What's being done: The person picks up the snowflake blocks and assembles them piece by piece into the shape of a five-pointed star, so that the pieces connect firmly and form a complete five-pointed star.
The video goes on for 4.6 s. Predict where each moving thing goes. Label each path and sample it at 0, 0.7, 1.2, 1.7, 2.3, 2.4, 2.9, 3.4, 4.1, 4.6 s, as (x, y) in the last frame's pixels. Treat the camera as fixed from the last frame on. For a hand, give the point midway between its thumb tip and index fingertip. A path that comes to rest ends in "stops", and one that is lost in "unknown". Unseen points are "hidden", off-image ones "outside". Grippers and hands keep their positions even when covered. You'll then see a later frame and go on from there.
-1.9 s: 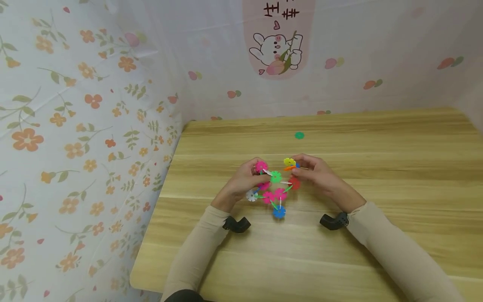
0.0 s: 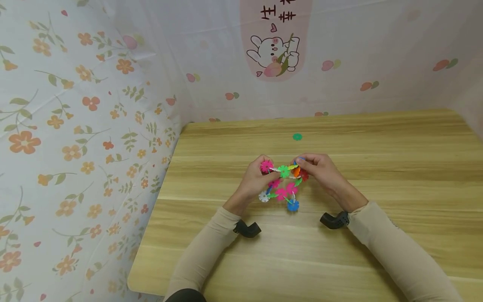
large multicolored snowflake block assembly: (282, 185) (283, 185) (291, 194) (285, 190) (283, 189) (282, 188) (284, 188) (288, 189) (293, 189) (292, 190)
blue, yellow and orange snowflake cluster: (297, 167) (295, 165) (292, 170) (280, 167) (276, 166) (275, 166) (276, 166) (280, 166) (285, 165) (280, 161)
green snowflake block: (297, 137) (297, 137) (297, 137) (297, 137) (297, 136) (297, 136) (298, 141) (297, 152) (292, 155) (295, 167)
left hand: (279, 172) (279, 172) (289, 174) (284, 170) (280, 170) (279, 169) (281, 168) (285, 170) (292, 170) (289, 165)
right hand: (297, 162) (294, 161) (290, 168) (297, 136) (300, 133) (299, 133) (300, 141) (301, 151) (294, 154) (297, 165)

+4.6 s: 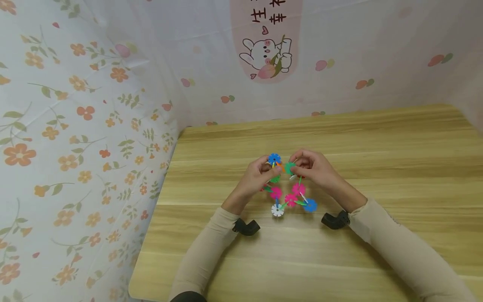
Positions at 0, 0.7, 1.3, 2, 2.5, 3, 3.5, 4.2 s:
large multicolored snowflake block assembly: (288, 192) (289, 194) (292, 193) (289, 186) (291, 189) (291, 186) stops
right hand: (293, 166) (294, 172) (294, 172) (297, 165) (293, 167) (298, 167) (301, 167) (303, 169)

